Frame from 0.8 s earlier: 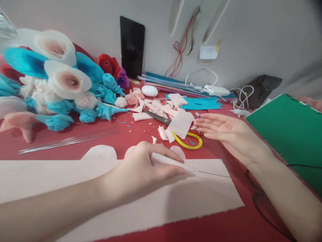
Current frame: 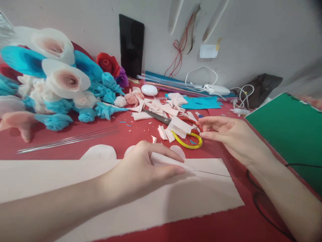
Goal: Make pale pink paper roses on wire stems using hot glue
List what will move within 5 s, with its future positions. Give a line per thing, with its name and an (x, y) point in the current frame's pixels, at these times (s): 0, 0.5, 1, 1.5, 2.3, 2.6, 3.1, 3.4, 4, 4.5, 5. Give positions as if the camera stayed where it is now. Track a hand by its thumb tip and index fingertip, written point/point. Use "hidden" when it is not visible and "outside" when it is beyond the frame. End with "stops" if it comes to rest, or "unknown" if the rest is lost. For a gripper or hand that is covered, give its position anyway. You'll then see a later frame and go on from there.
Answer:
pale pink paper rose on wire stem: (170, 162) (170, 162) (170, 162) (170, 163) (180, 157) (235, 167) hidden (226, 167) (214, 151) (197, 155) (204, 154)
left hand: (183, 167)/(184, 166) (183, 167)/(184, 166) (183, 167)/(185, 167) (183, 168)/(186, 166) (206, 174)/(193, 120) (219, 186)/(218, 155) (217, 189)/(233, 180) (221, 193)/(220, 183) (223, 176)/(221, 181) (215, 181)/(206, 149) (205, 179)/(224, 128)
right hand: (198, 134)/(199, 122) (201, 132)/(199, 120) (197, 135)/(200, 118) (203, 122)/(203, 127) (193, 174)/(191, 179) (223, 168)/(219, 165) unknown

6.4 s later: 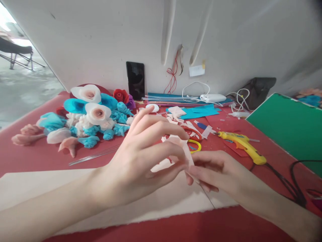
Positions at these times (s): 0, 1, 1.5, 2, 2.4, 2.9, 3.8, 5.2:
pale pink paper rose on wire stem: (185, 151) (190, 160) (192, 159) (190, 152) (189, 158) (184, 153) (205, 133) (189, 135)
left hand: (181, 156)/(181, 163) (180, 155)/(179, 156) (181, 151)/(173, 153) (177, 145)/(170, 146) (176, 146)/(170, 152) (174, 144)/(172, 145) (181, 161)/(180, 168) (156, 129)/(143, 140)
right hand: (184, 168)/(186, 181) (194, 165)/(185, 155) (198, 161)/(188, 153) (203, 153)/(191, 145) (188, 168)/(185, 147) (192, 158)/(184, 145) (216, 137)/(198, 135) (196, 137)/(188, 132)

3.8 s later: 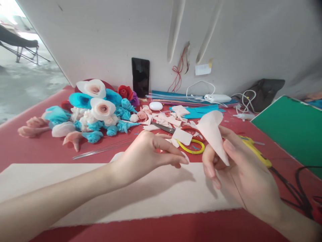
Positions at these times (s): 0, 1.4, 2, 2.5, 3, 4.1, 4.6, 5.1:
pale pink paper rose on wire stem: (213, 133) (194, 134) (191, 137) (189, 145) (201, 164) (188, 135) (200, 129) (214, 119)
left hand: (186, 160)/(185, 167) (161, 127)/(148, 138) (165, 130)/(171, 114) (184, 146)/(180, 143) (185, 156)/(196, 176) (161, 112)/(159, 135) (185, 147)/(171, 160) (183, 140)/(174, 162)
right hand: (225, 138)/(205, 134) (203, 137)/(194, 132) (200, 143)/(190, 138) (197, 153)/(190, 145) (197, 174)/(200, 152) (190, 136)/(183, 133) (201, 134)/(191, 127) (218, 122)/(206, 124)

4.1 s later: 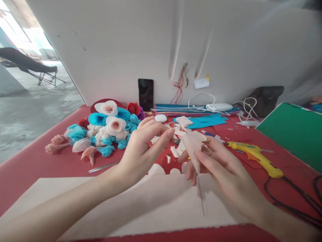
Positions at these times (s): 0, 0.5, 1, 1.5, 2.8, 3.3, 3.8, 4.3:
pale pink paper rose on wire stem: (193, 147) (202, 143) (214, 134) (209, 132) (214, 127) (213, 130) (212, 135) (219, 127)
left hand: (169, 129)/(168, 149) (191, 158)/(180, 171) (189, 152)/(182, 172) (194, 172)/(195, 187) (193, 159)/(189, 171) (194, 164)/(190, 154) (195, 156)/(197, 172) (197, 163)/(197, 180)
right hand: (194, 148)/(188, 146) (204, 147)/(195, 141) (217, 136)/(207, 138) (214, 132)/(206, 146) (216, 131)/(211, 133) (212, 133)/(213, 144) (209, 137)/(202, 147) (217, 131)/(215, 133)

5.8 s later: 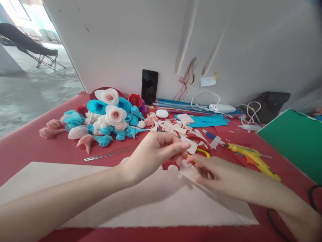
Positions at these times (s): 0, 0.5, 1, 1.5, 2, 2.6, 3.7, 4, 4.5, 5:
pale pink paper rose on wire stem: (190, 171) (184, 174) (176, 177) (176, 177) (184, 180) (199, 141) (209, 149) (206, 149) (200, 155) (199, 154)
left hand: (191, 144)/(180, 161) (187, 152)/(185, 166) unknown
right hand: (196, 173)/(191, 170) (173, 184)/(159, 165) (182, 170)/(165, 156) (195, 143)/(191, 146) (193, 173)/(196, 171) (193, 151)/(192, 153) (187, 163)/(190, 166) (190, 162)/(186, 171) (189, 177)/(185, 182) (187, 174)/(183, 180)

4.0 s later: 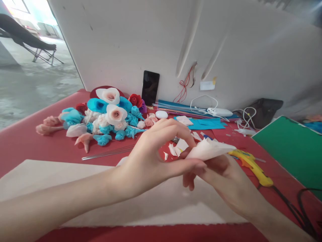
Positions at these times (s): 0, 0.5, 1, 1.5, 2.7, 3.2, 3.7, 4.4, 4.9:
pale pink paper rose on wire stem: (207, 151) (201, 157) (200, 155) (199, 153) (196, 154) (191, 151) (189, 152) (190, 157) (190, 159)
left hand: (205, 166)/(193, 155) (207, 164)/(195, 157) (206, 160)/(190, 154) (205, 158)/(186, 156) (199, 157)/(193, 157) (197, 153)/(192, 153) (192, 148)/(193, 152) (186, 145)/(192, 157) (190, 146)/(190, 149)
right hand: (191, 163)/(186, 171) (190, 178)/(185, 182) (188, 175)/(184, 181) (188, 175)/(183, 181) (185, 173)/(183, 177) (182, 173)/(183, 176) (180, 178)/(181, 176) (178, 176)/(183, 175) (184, 170)/(184, 173)

